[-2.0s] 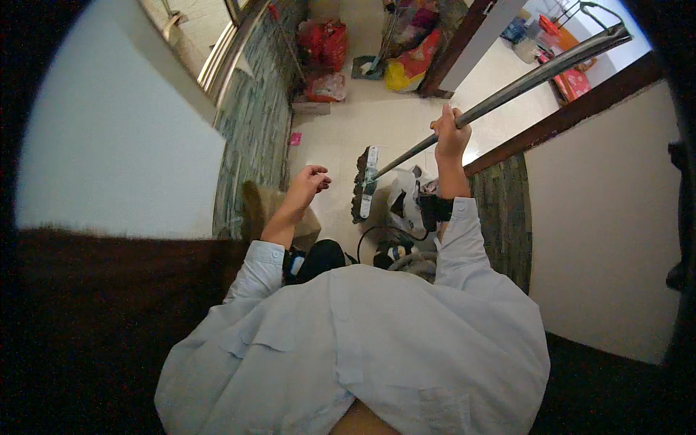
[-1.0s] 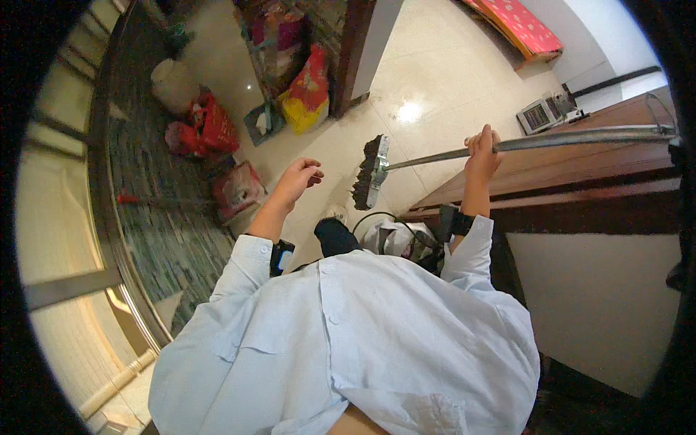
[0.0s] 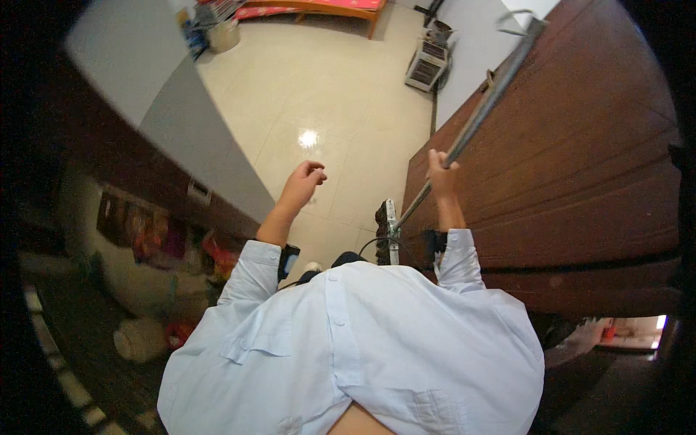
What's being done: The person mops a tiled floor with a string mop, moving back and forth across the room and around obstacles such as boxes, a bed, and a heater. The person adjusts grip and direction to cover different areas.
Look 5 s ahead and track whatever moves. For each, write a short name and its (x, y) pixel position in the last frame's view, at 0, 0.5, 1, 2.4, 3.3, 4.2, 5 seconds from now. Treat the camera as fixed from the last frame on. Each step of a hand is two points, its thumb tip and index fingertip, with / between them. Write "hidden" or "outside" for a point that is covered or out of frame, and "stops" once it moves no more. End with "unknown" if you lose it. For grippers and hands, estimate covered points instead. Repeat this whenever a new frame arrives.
string mop with metal handle: (423, 194) (422, 95) (376, 33) (265, 24) (238, 25) (227, 28) (270, 34)
left hand: (322, 170)/(324, 166) (442, 58)/(439, 60) outside/(377, 2) (272, 24)/(269, 25) (251, 24)/(253, 24) (238, 33)/(239, 31) (286, 40)/(291, 36)
right hand: (436, 150)/(435, 168) (408, 99)/(407, 98) (362, 43)/(368, 51) (267, 31)/(266, 38) (246, 29)/(246, 36) (236, 37)/(237, 41) (283, 44)/(284, 50)

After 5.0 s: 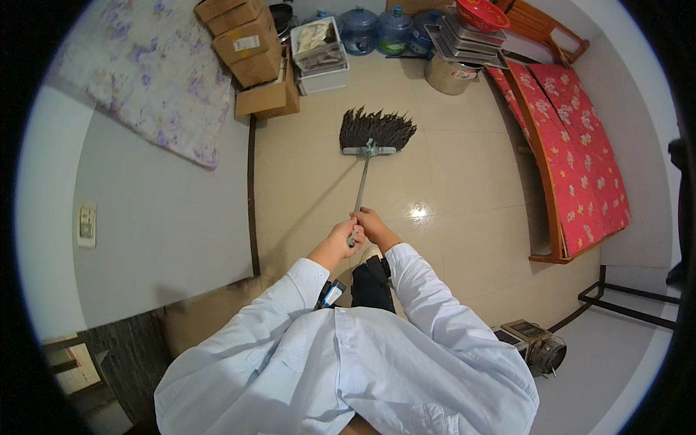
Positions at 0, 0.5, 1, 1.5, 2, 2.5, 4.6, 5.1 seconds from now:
string mop with metal handle: (363, 181) (304, 242) (300, 222) (309, 135) (306, 149) (272, 258) (351, 271) (408, 205)
left hand: (353, 218)/(355, 225) (299, 268)/(299, 275) (305, 255)/(305, 260) (309, 157)/(308, 162) (302, 185)/(301, 190) (270, 286)/(268, 292) (356, 285)/(350, 285) (397, 237)/(388, 236)
right hand: (352, 213)/(354, 213) (301, 263)/(302, 266) (303, 249)/(304, 252) (309, 156)/(310, 161) (304, 178)/(306, 181) (273, 277)/(275, 282) (346, 287)/(343, 281) (389, 224)/(392, 214)

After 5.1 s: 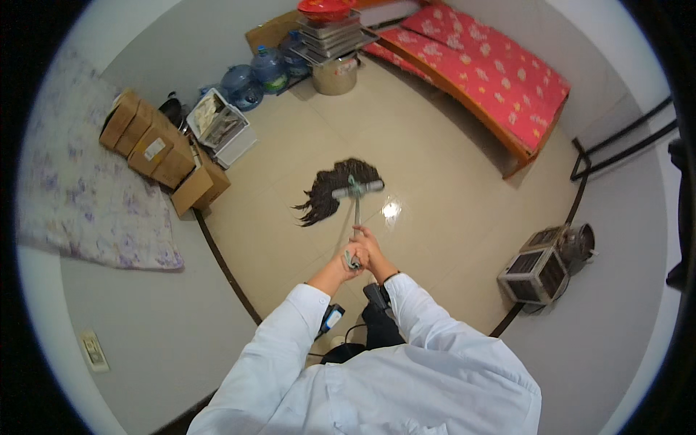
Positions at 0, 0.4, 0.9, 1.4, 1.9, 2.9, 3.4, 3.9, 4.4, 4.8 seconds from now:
string mop with metal handle: (357, 210) (396, 144) (436, 175) (413, 261) (369, 302) (518, 222) (478, 295) (422, 369) (468, 359) (479, 358)
left hand: (364, 243)/(354, 247) (412, 175)/(411, 174) (452, 217)/(453, 216) (406, 295)/(400, 298) (348, 316)/(343, 323) (509, 259)/(503, 258) (462, 337)/(462, 333) (396, 395)/(390, 391) (445, 377)/(437, 382) (447, 382)/(443, 389)
right hand: (353, 236)/(352, 226) (399, 167)/(402, 167) (441, 207)/(443, 208) (401, 279)/(399, 278) (345, 302)/(344, 308) (495, 236)/(499, 237) (449, 308)/(454, 308) (396, 366)/(401, 363) (444, 367)/(448, 362) (446, 366)/(446, 359)

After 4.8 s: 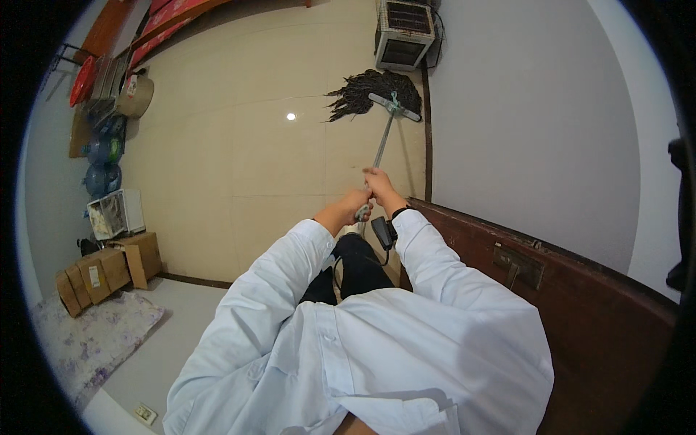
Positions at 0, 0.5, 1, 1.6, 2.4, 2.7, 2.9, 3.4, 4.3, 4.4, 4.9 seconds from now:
string mop with metal handle: (384, 139) (351, 196) (316, 279) (307, 227) (300, 53) (245, 17) outside outside outside outside outside
left hand: (371, 187)/(375, 198) (338, 255)/(340, 265) (288, 317)/(284, 321) (238, 246)/(237, 249) outside outside unknown
right hand: (364, 175)/(364, 169) (330, 227)/(331, 225) (287, 287)/(289, 286) (272, 212)/(271, 212) (297, 50)/(296, 49) outside outside outside outside outside outside

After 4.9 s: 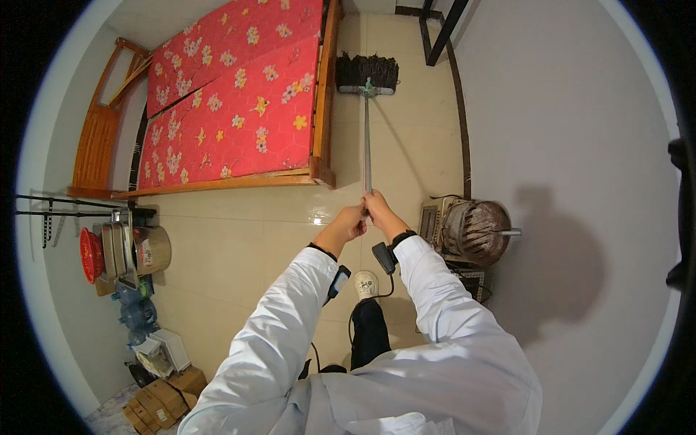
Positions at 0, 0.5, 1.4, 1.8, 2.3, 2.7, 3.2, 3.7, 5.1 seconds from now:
string mop with metal handle: (368, 141) (358, 227) (329, 299) (376, 194) (420, 162) (384, 221) (342, 328) (338, 380) outside
left hand: (364, 198)/(368, 209) (349, 273)/(353, 283) (306, 355)/(302, 350) (362, 251)/(357, 255) (420, 223)/(415, 222) (365, 286)/(362, 285) (351, 367)/(351, 371) (339, 407)/(342, 410) outside
right hand: (364, 192)/(361, 196) (355, 276)/(349, 280) (304, 333)/(301, 334) (356, 230)/(354, 237) (413, 195)/(415, 191) (364, 261)/(375, 247) (345, 345)/(345, 335) (335, 384)/(336, 386) outside

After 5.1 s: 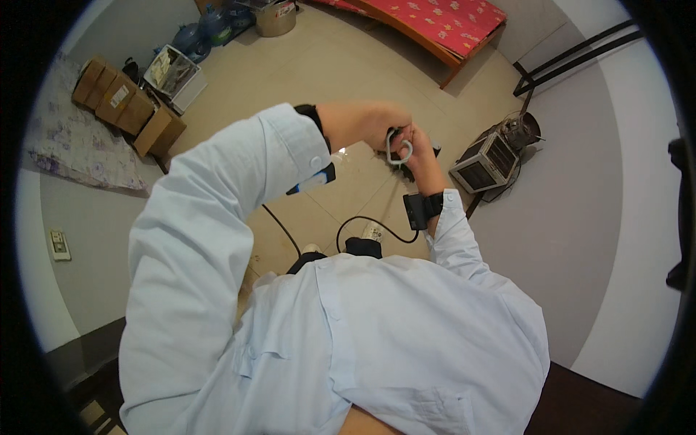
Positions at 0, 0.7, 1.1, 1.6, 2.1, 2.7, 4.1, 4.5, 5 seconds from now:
string mop with metal handle: (398, 152) (355, 126) (382, 72) (412, 48) (384, 76) (314, 167) (334, 74) (301, 129) (229, 204)
left hand: (408, 138)/(400, 137) (358, 147)/(361, 156) (368, 95)/(364, 103) (409, 64)/(409, 67) (374, 106)/(374, 110) (293, 204)/(291, 209) (315, 104)/(316, 108) (297, 173)/(299, 176) (218, 207)/(217, 211)
right hand: (403, 122)/(405, 128) (350, 144)/(349, 149) (364, 94)/(368, 93) (405, 62)/(405, 63) (373, 103)/(372, 105) (293, 197)/(291, 199) (314, 102)/(314, 104) (292, 164)/(293, 168) (232, 200)/(231, 206)

